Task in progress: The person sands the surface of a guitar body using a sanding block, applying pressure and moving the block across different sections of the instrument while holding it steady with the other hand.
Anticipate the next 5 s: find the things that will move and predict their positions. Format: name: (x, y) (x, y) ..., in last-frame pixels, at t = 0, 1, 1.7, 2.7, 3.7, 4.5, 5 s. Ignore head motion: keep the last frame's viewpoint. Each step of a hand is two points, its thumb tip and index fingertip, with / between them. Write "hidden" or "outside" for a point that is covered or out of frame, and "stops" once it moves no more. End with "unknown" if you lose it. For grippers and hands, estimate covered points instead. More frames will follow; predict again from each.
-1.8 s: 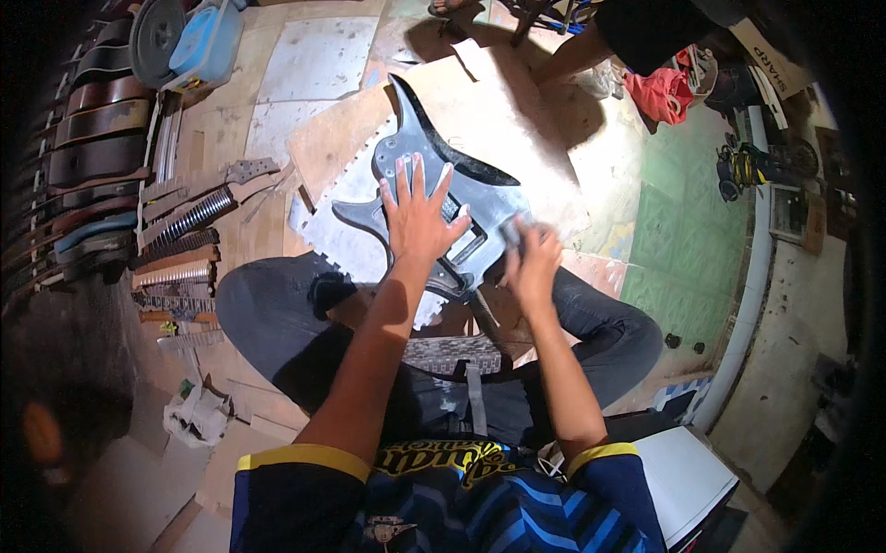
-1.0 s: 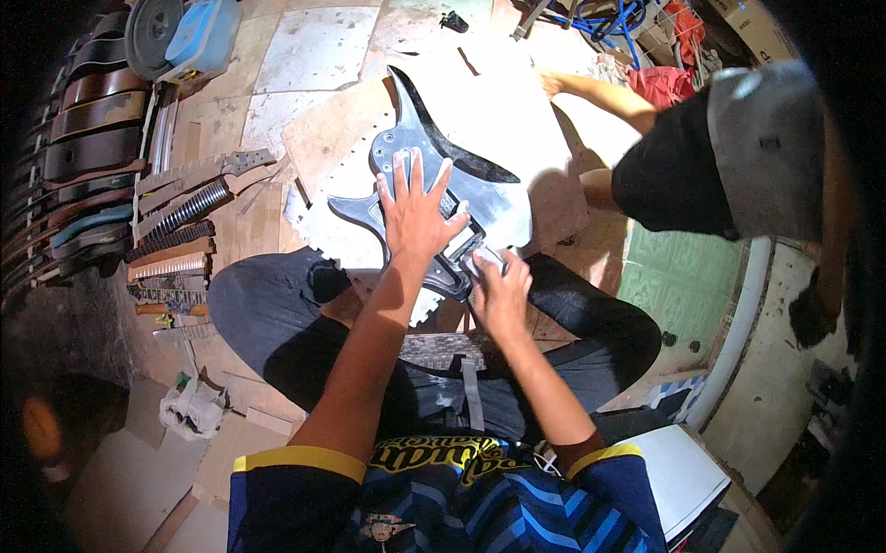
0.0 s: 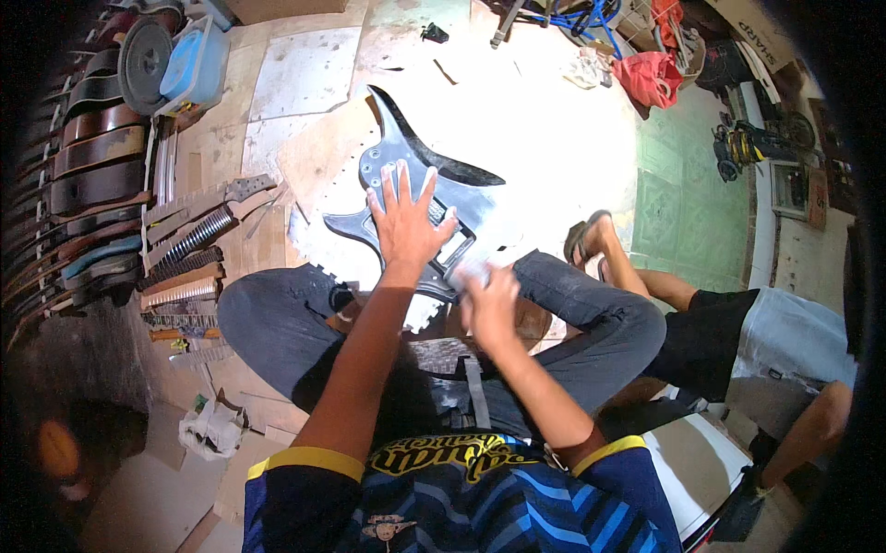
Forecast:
gray sanding block: (469, 276) (547, 259) (540, 256) (521, 209) (511, 190) (497, 243) (496, 193)
left hand: (450, 211)/(432, 170) (500, 225)/(495, 185) (509, 269)/(516, 232) (429, 178)/(391, 154) (433, 181)/(396, 153) stops
right hand: (471, 294)/(462, 273) (536, 262)/(558, 246) (531, 259)/(548, 242) (513, 234)/(519, 207) (505, 207)/(510, 178) (492, 258)/(491, 234) (496, 209)/(498, 186)

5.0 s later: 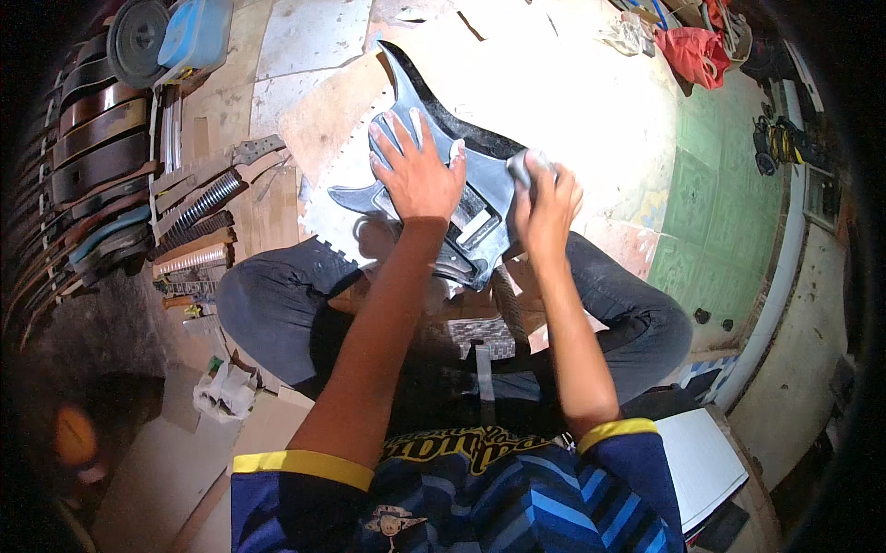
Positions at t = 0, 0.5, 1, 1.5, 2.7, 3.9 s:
gray-black electric guitar body: (447, 194) (450, 198) (450, 189) (434, 175) stops
gray sanding block: (525, 169) (518, 225) (508, 257) (592, 249) (572, 234) (569, 235)
left hand: (458, 148)/(415, 113) (457, 148)/(414, 114) (461, 143)/(436, 103) (513, 229)/(520, 183) (480, 171)/(462, 122) (523, 228)/(514, 172)
right hand: (524, 185)/(528, 160) (506, 245)/(508, 220) (501, 273)/(514, 248) (582, 250)/(608, 237) (558, 235)/(581, 221) (559, 234)/(578, 220)

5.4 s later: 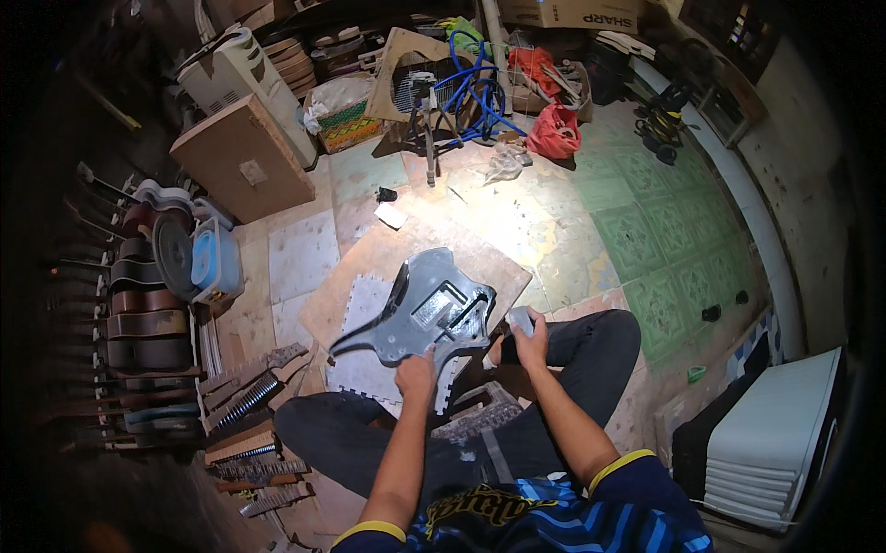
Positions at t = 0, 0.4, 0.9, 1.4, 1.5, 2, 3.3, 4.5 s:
gray-black electric guitar body: (429, 310) (437, 313) (440, 316) (437, 318) (441, 319) stops
gray sanding block: (521, 322) (509, 324) (486, 288) (468, 342) (483, 304) (463, 349) (474, 334) (460, 339)
left hand: (432, 347)/(418, 369) (426, 344)/(412, 356) (414, 329)/(392, 337) stops
right hand: (513, 324)/(528, 308) (503, 332)/(515, 312) (486, 310)/(482, 286) (478, 354)/(464, 336) (488, 322)/(480, 300) (471, 363)/(460, 342) (482, 342)/(475, 322) (470, 351)/(456, 332)

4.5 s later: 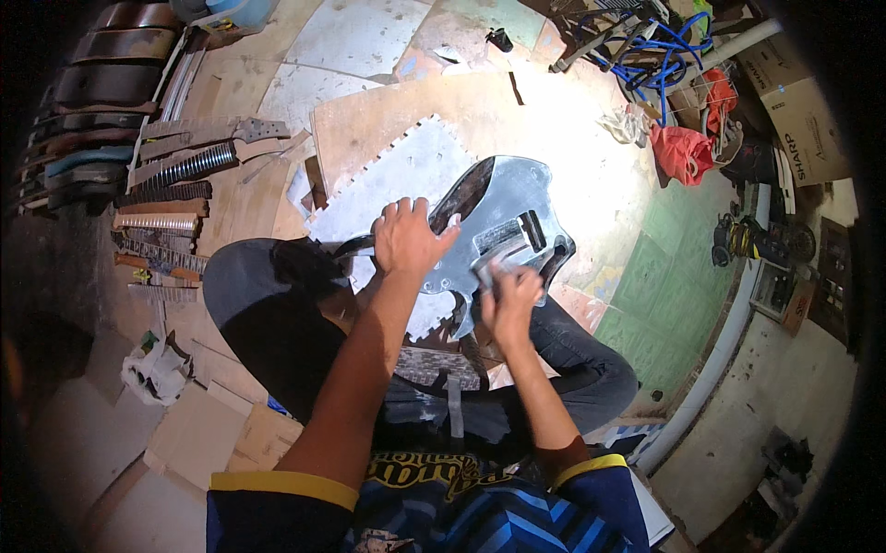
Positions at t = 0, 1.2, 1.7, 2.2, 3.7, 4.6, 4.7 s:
gray-black electric guitar body: (483, 242) (486, 239) (486, 237) (486, 238) (491, 236) (502, 237) (502, 237)
gray sanding block: (490, 271) (527, 241) (513, 260) (510, 256) (536, 235) (578, 298) (578, 296)
left hand: (452, 225)/(421, 208) (451, 225)/(419, 209) (450, 221)/(417, 208) (449, 222)/(417, 208) (448, 217)/(416, 206) (527, 291)/(512, 231) (530, 288)/(516, 228)
right hand: (489, 289)/(493, 263) (522, 260)/(535, 237) (508, 272)/(516, 248) (505, 271)/(516, 246) (524, 257)/(535, 236) (568, 300)/(590, 288) (569, 297)/(590, 285)

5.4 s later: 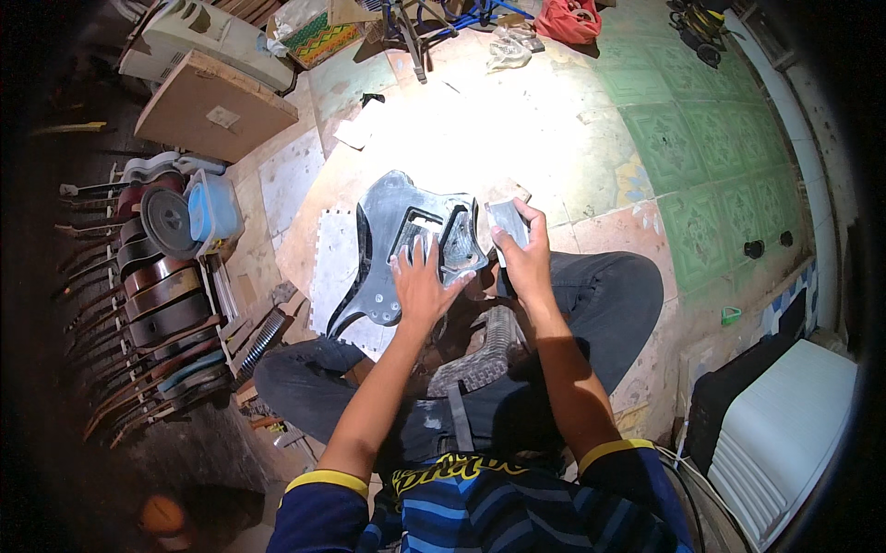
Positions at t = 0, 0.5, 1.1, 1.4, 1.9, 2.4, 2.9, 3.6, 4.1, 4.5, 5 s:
gray sanding block: (507, 224) (505, 224) (505, 226) (507, 226) (514, 228) (470, 260) (474, 272) (461, 260) (474, 272) (466, 269) (458, 258)
right hand: (496, 230)/(514, 204) (494, 231)/(512, 205) (493, 233)/(510, 206) (494, 235)/(511, 209) (501, 235)/(517, 212) (484, 274)/(469, 246) (491, 288)/(456, 273) (487, 276)/(452, 267) (493, 280)/(460, 277) (485, 276)/(451, 273) (481, 278)/(447, 269)

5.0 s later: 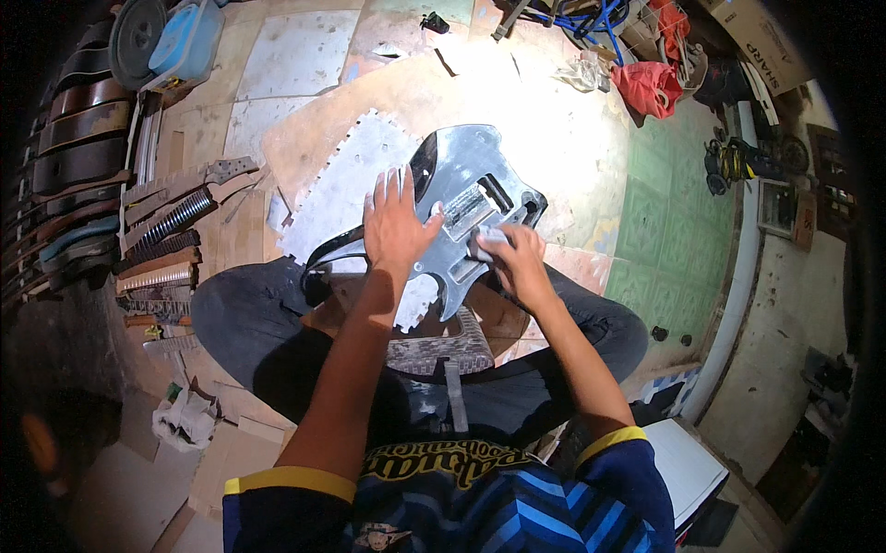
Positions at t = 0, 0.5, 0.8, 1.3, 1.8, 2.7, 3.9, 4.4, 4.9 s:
gray sanding block: (487, 242) (504, 282) (505, 226) (477, 244) (496, 226) (491, 237) (484, 233) (491, 216) (483, 235)
right hand: (496, 270)/(478, 250) (506, 295)/(498, 269) (504, 244)/(513, 214) (486, 259)/(483, 228) (495, 246)/(502, 215) (488, 251)/(496, 219) (485, 252)/(491, 218) (487, 243)/(493, 211) (491, 248)/(492, 215)

